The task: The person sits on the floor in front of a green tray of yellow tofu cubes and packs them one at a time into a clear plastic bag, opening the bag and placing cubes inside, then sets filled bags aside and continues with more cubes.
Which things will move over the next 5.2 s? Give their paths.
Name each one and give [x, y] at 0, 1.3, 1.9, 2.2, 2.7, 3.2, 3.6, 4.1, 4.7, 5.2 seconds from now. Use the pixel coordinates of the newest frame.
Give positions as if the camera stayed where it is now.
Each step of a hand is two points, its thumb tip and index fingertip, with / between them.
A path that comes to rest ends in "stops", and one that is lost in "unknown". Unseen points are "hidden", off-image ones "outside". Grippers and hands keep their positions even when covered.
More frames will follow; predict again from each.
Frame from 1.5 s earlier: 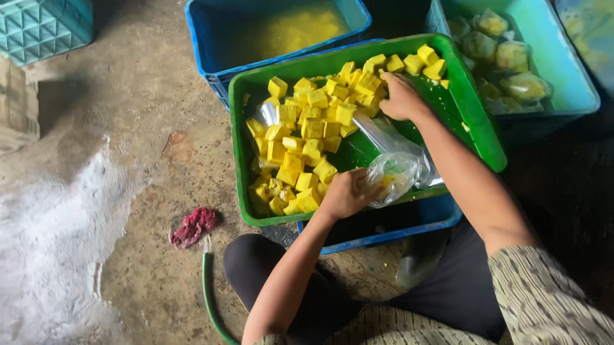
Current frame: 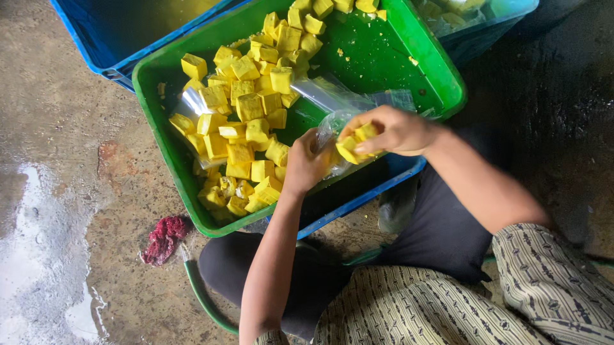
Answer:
clear plastic bag: [336, 139] [358, 144] [335, 130] [322, 125] [337, 143] [340, 112] [343, 100] [340, 103] [342, 107] [352, 127]
handful of yellow tofu cubes: [358, 143] [350, 146] [330, 148] [322, 154] [334, 150] [337, 120] [339, 109] [335, 112] [333, 113] [344, 131]
handful of yellow tofu cubes: hidden hidden hidden hidden hidden hidden hidden [302, 19] [325, 24] [402, 99]
left hand: [330, 142]/[326, 141] [357, 150]/[333, 149] [311, 112]/[322, 120] [293, 108]/[308, 120] [329, 143]/[328, 140] [325, 125]/[311, 124] [329, 117]/[313, 108] [322, 126]/[309, 108] [323, 114]/[315, 103] [325, 128]/[320, 120]
right hand: [358, 150]/[339, 139] [336, 67]/[323, 53] [354, 80]/[334, 68] [348, 143]/[336, 118] [372, 145]/[363, 140] [277, 44]/[261, 21] [282, 44]/[291, 29] [290, 44]/[292, 25] [309, 32]/[305, 10] [418, 106]/[395, 81]

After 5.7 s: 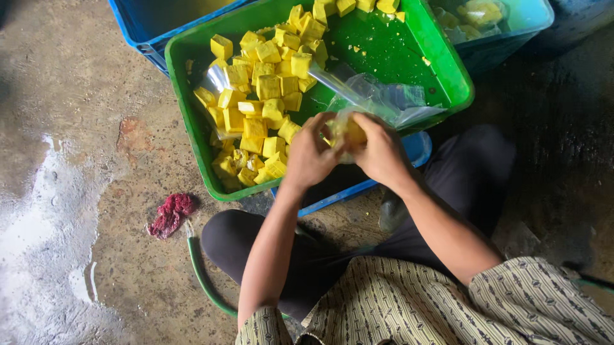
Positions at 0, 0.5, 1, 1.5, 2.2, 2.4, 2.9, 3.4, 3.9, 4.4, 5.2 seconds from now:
clear plastic bag: [347, 134] [356, 124] [356, 132] [354, 138] [357, 137] [358, 139] [357, 136] [361, 134] [357, 126] [343, 104] [356, 118]
handful of yellow tofu cubes: [351, 132] [363, 115] [367, 125] [360, 134] [358, 135] [360, 137] [361, 132] [368, 130] [362, 122] [342, 104] [356, 115]
left hand: [344, 142]/[333, 116] [346, 145]/[343, 122] [344, 155]/[340, 122] [341, 170]/[334, 124] [338, 161]/[335, 133] [340, 166]/[337, 135] [341, 160]/[337, 131] [344, 158]/[338, 132] [344, 151]/[333, 135] [337, 123]/[320, 116] [336, 126]/[331, 119]
right hand: [349, 141]/[351, 115] [360, 124]/[369, 99] [372, 126]/[374, 114] [368, 138]/[368, 124] [351, 169]/[352, 148] [355, 165]/[352, 151] [363, 162]/[355, 149] [362, 162]/[368, 154] [350, 157]/[352, 142] [331, 139]/[330, 115] [375, 140]/[388, 118]

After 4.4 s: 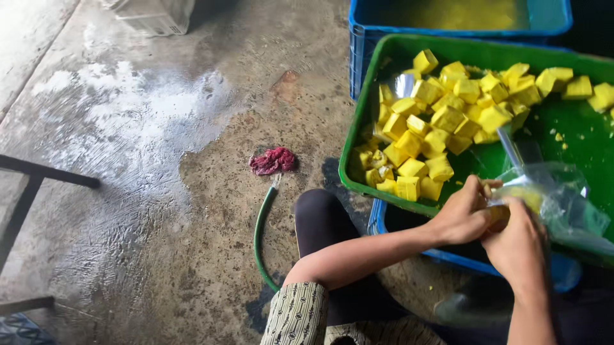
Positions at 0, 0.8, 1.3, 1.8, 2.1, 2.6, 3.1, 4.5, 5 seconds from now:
clear plastic bag: [523, 199] [531, 223] [509, 225] [517, 232] [522, 236] [506, 228] [512, 236] [561, 249] hidden
handful of yellow tofu cubes: [523, 198] [533, 220] hidden hidden hidden hidden hidden hidden hidden
yellow tofu cube: hidden [558, 254] [417, 61] [450, 48] [594, 103] [504, 234] hidden hidden hidden
yellow tofu cube: [425, 61] [425, 61] [429, 63] [434, 64] [577, 100] [502, 234] hidden hidden hidden
left hand: [501, 211]/[486, 193] [501, 214]/[499, 204] [511, 233]/[510, 200] [507, 240]/[513, 222] [476, 225]/[493, 207] [496, 216]/[494, 214] [485, 255]/[478, 232] [501, 278]/[521, 217] [490, 260]/[508, 203]
right hand: [481, 220]/[498, 199] [545, 261]/[581, 252] [408, 65]/[420, 49] [425, 64]/[450, 39] [588, 93]/[579, 84] [499, 238]/[521, 216] [474, 254]/[495, 225] [602, 217]/[599, 214] unknown

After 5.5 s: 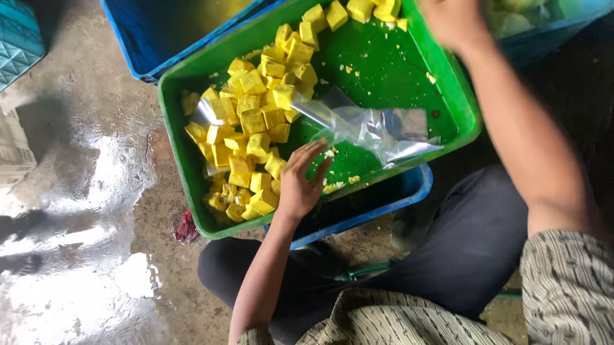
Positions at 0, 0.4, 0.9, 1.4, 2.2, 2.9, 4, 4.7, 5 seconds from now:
clear plastic bag: hidden [351, 161] [339, 165] [315, 161] [331, 137] [317, 139] [329, 158] [321, 147] [333, 156]
stack of flat clear plastic bags: [379, 129] [379, 129] [379, 129] [379, 129] [379, 129] [379, 129] [380, 84] [391, 83] [391, 83]
yellow tofu cube: hidden hidden hidden hidden hidden hidden hidden [343, 39] [324, 63]
left hand: [333, 163]/[325, 144] [320, 169]/[313, 130] [318, 161]/[313, 153] [291, 159]/[286, 159] [314, 167]/[307, 141] [287, 150]/[279, 133] [301, 165]/[294, 150] [295, 158]/[292, 143] [305, 163]/[306, 149]
right hand: [397, 14]/[389, 8] [339, 164]/[332, 152] [332, 163]/[336, 156] [328, 169]/[351, 155] [342, 109]/[325, 86] [348, 131]/[334, 112] [389, 85]/[386, 36] [341, 51]/[335, 29] [330, 76]/[319, 40]

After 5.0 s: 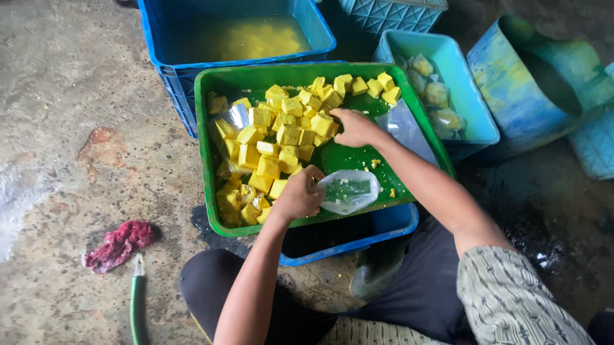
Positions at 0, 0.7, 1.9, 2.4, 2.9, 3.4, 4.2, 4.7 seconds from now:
clear plastic bag: [347, 191] [357, 202] [346, 188] [345, 195] [346, 198] [339, 197] [333, 203] [344, 206]
yellow tofu cube: [335, 125] [350, 123] [344, 194] [343, 201] [340, 201] hidden hidden hidden
yellow tofu cube: hidden hidden [349, 141] [351, 150] [340, 143] [329, 137] [347, 199] hidden
left hand: [322, 191]/[322, 181] [331, 201]/[331, 192] [330, 194]/[325, 200] [350, 211]/[333, 182] [341, 208]/[338, 190] [339, 204]/[330, 191] [329, 192]/[319, 171] [346, 210]/[334, 204]
right hand: [338, 135]/[335, 108] [349, 129]/[349, 113] [343, 198]/[341, 182] [349, 160]/[350, 151] [327, 141]/[311, 126] [329, 145]/[320, 132] [344, 202]/[345, 179] [368, 151]/[358, 141]

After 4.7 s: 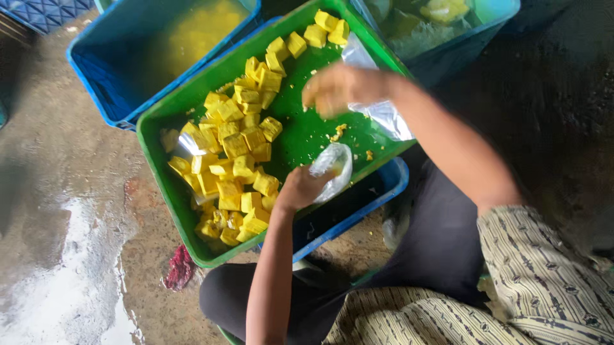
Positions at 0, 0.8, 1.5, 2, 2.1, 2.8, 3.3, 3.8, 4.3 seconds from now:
clear plastic bag: [331, 171] [340, 168] [341, 167] [330, 172] [325, 176] [317, 172] [327, 176] stops
handful of yellow tofu cubes: [320, 28] [318, 49] [317, 54] [304, 80] [302, 81] [312, 183] [320, 180] hidden hidden
yellow tofu cube: [339, 33] [339, 33] [339, 33] [339, 33] [339, 33] [339, 33] [330, 25] [322, 18] [294, 38]
left hand: [332, 175]/[322, 171] [336, 172]/[324, 160] [336, 173]/[326, 161] [326, 183]/[316, 164] [317, 185]/[308, 165] [302, 174]/[301, 166] [326, 189]/[320, 176] [327, 185]/[317, 179] [326, 185]/[315, 179]
right hand: [322, 106]/[310, 99] [316, 60]/[318, 30] [312, 45]/[312, 45] [310, 96]/[301, 72] [307, 94]/[301, 74] [312, 191]/[306, 168] [330, 37]/[326, 28] [316, 26]/outside [296, 50]/[291, 10]

